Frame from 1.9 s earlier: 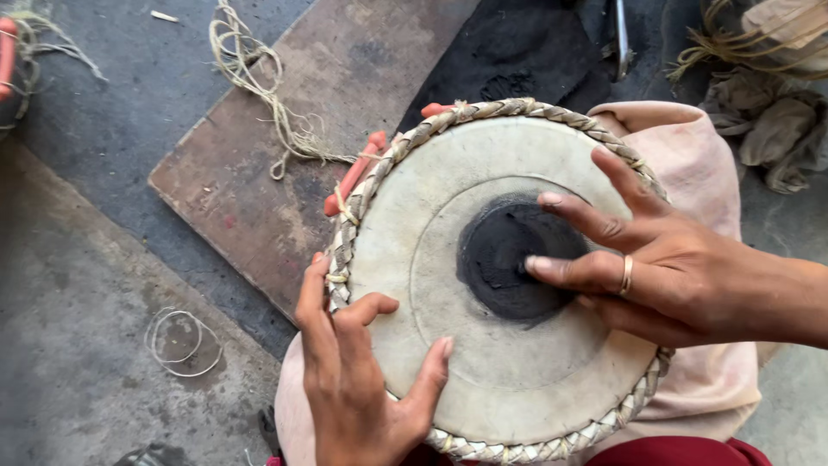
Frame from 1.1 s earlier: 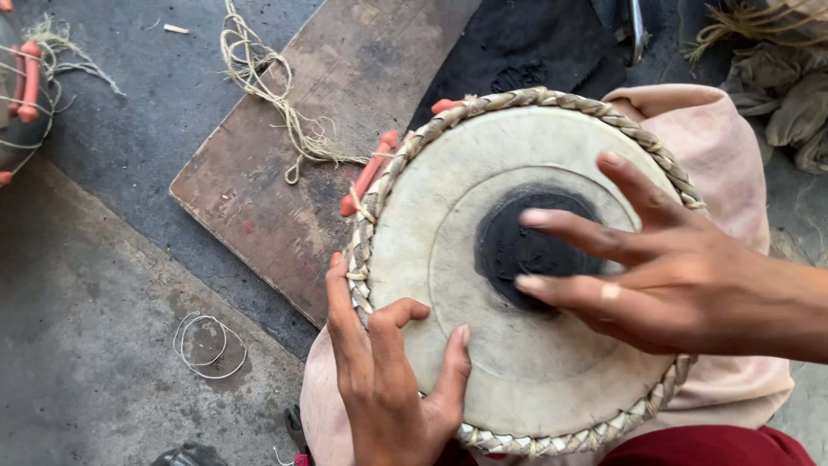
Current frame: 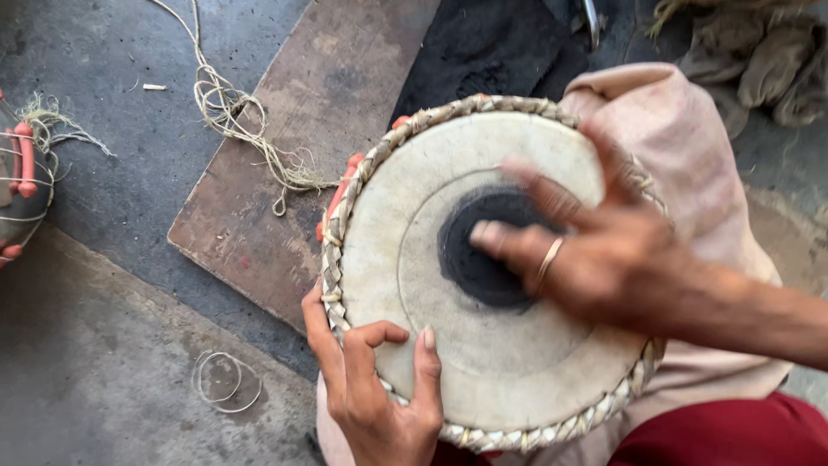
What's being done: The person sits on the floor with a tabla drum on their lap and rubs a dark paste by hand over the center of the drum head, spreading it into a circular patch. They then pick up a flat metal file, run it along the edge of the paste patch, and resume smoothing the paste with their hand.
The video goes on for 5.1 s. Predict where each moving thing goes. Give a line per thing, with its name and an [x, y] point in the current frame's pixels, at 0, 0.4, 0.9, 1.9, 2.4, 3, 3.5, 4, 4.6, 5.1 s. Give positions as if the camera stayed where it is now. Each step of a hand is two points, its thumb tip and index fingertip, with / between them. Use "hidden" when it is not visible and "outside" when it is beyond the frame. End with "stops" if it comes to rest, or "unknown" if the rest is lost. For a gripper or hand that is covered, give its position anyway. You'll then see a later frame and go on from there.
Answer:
left hand: [425, 331]/[391, 331] [423, 331]/[394, 334] [420, 330]/[397, 331] [419, 336]/[390, 347] [415, 343]/[394, 350] [420, 343]/[400, 354] [411, 347]/[396, 355] stops
right hand: [530, 258]/[506, 249] [522, 256]/[489, 258] [524, 251]/[495, 230] [551, 261]/[512, 239] [566, 277]/[505, 269] [585, 289]/[507, 282] [562, 294]/[520, 274] [558, 250]/[529, 226] [554, 248]/[518, 220] [505, 282]/[481, 267]

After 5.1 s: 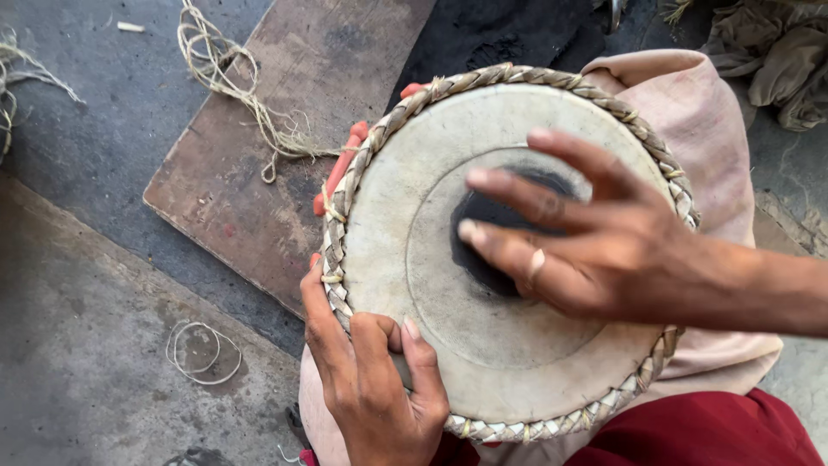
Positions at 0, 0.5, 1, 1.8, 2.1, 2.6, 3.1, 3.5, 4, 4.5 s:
tabla drum with braided rim: [508, 251] [507, 250] [506, 248] [525, 266] stops
left hand: [408, 326]/[393, 339] [398, 326]/[367, 329] [359, 316]/[282, 268] [395, 328]/[386, 333] [399, 330]/[388, 337] [383, 328]/[377, 338] [391, 339]/[378, 350] [397, 339]/[384, 346] [397, 343]/[381, 356] [394, 339]/[385, 352]
right hand: [515, 262]/[492, 245] [637, 282]/[615, 257] [581, 217]/[534, 187] [564, 305]/[527, 282] [562, 286]/[523, 261] [548, 297]/[508, 272] [531, 305]/[496, 287] [556, 322]/[533, 300] [563, 311]/[533, 283] [561, 266]/[535, 232]

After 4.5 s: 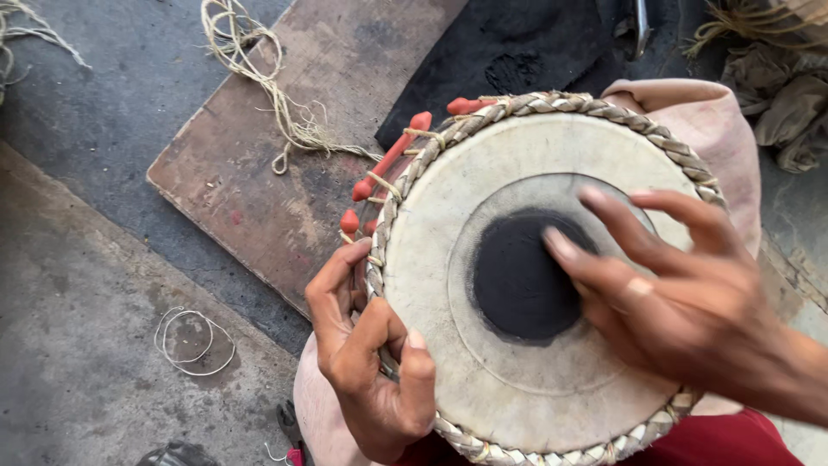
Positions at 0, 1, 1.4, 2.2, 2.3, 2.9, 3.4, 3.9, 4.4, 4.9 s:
tabla drum with braided rim: [550, 278] [550, 272] [550, 250] [563, 282] [567, 284] [563, 286] [564, 280] stops
left hand: [418, 341]/[402, 354] [390, 346]/[382, 354] [358, 399]/[355, 391] [437, 351]/[456, 293] [440, 356]/[460, 302] [443, 354]/[460, 301] [443, 351]/[459, 299] [442, 357]/[456, 298] [444, 352]/[461, 305] [438, 352]/[456, 305]
right hand: [579, 281]/[559, 246] [701, 303]/[693, 267] [645, 119]/[634, 80] [589, 294]/[561, 262] [613, 327]/[585, 291] [585, 306]/[561, 277] [557, 342]/[527, 318] [592, 358]/[561, 337] [587, 294]/[562, 266] [571, 363]/[545, 347]

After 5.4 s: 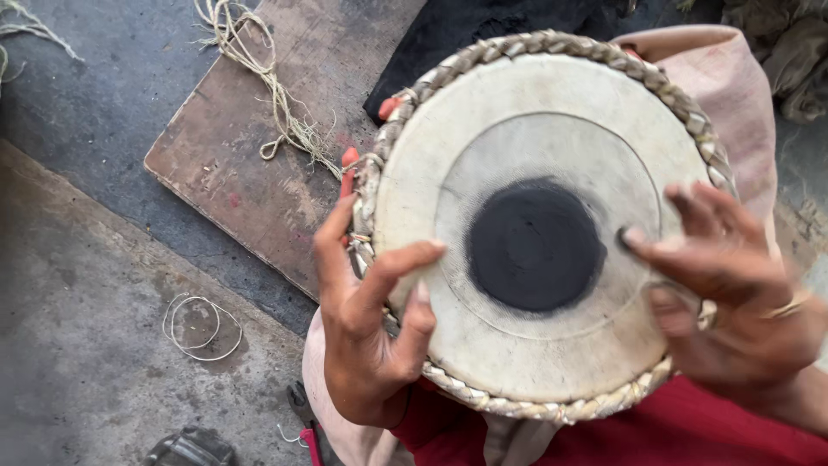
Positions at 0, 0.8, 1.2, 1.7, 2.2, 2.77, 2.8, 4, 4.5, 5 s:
tabla drum with braided rim: [543, 227] [554, 191] [547, 193] [546, 191] [542, 191] [547, 191] [547, 190] [543, 196] stops
left hand: [411, 298]/[414, 254] [419, 288]/[393, 207] [414, 277]/[415, 204] [407, 270]/[415, 213] [412, 277]/[420, 219] [411, 279]/[416, 215] [412, 281]/[418, 215] [405, 283]/[410, 226] stops
right hand: [659, 257]/[657, 220] [624, 295]/[604, 265] [594, 235]/[566, 216] [611, 288]/[595, 261] [594, 217]/[580, 193] [584, 272]/[562, 256] [581, 266]/[558, 249] [597, 291]/[591, 269] [607, 248]/[594, 223] [577, 228]/[565, 199]

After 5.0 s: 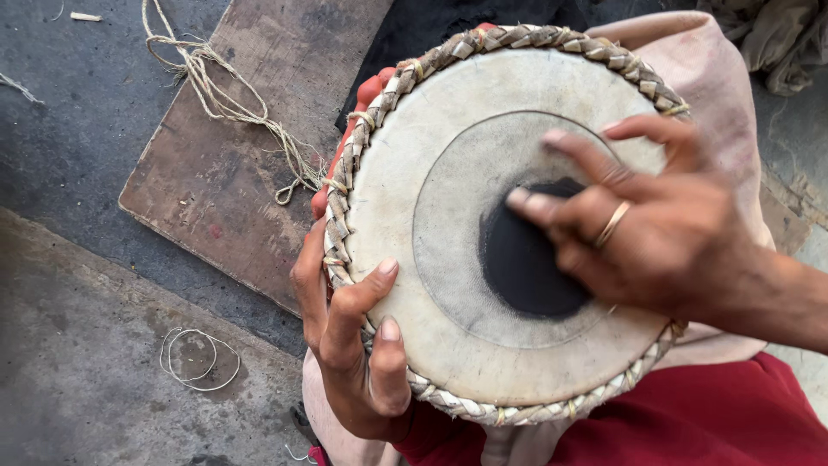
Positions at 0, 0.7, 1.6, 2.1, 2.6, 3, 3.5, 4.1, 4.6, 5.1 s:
tabla drum with braided rim: [515, 224] [522, 223] [527, 217] [523, 219] [482, 212] [465, 186] [505, 214] [520, 222] [512, 197] [511, 197]
left hand: [393, 324]/[394, 264] [391, 323]/[393, 267] [403, 319]/[401, 263] [374, 323]/[361, 273] [421, 448]/[386, 379] [301, 297]/[329, 254] [270, 252]/[302, 203] [330, 260]/[317, 198] [369, 291]/[303, 192] [354, 285]/[309, 191]
right hand: [560, 246]/[545, 221] [555, 286]/[537, 262] [560, 294]/[543, 271] [650, 262]/[643, 223] [621, 99]/[650, 26] [605, 111]/[627, 27] [711, 193]/[769, 83] [642, 217]/[772, 87] [606, 251]/[551, 226] [578, 184]/[556, 167]

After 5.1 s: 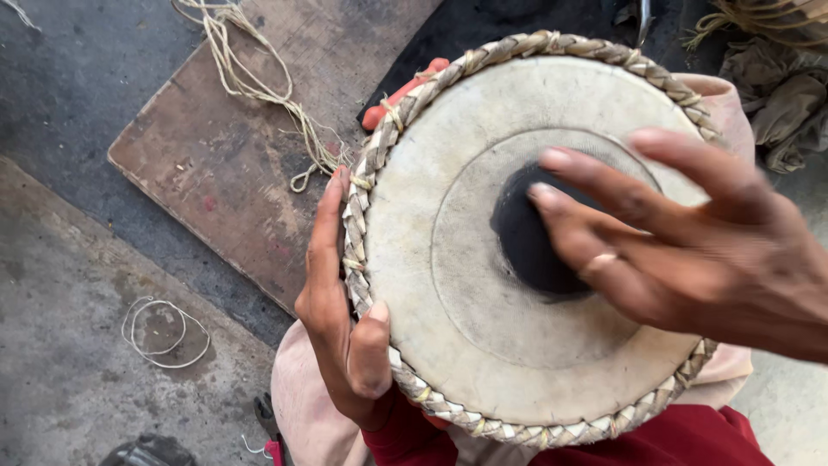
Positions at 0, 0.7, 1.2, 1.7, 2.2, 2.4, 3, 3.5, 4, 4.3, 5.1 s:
left hand: [369, 300]/[331, 189] [373, 292]/[322, 181] [369, 300]/[325, 189] [381, 292]/[332, 187] [363, 295]/[321, 189] [383, 291]/[333, 197] [373, 285]/[323, 178] [379, 294]/[327, 191] [363, 286]/[329, 189] [375, 290]/[328, 187] [388, 293]/[340, 194]
right hand: [597, 233]/[579, 212] [571, 247]/[558, 220] [612, 304]/[575, 278] [575, 237]/[566, 215] [607, 288]/[574, 259] [582, 281]/[563, 261] [612, 300]/[570, 255] [560, 256]/[550, 241] [579, 297]/[563, 273] [570, 261]/[553, 240] [577, 263]/[553, 239]

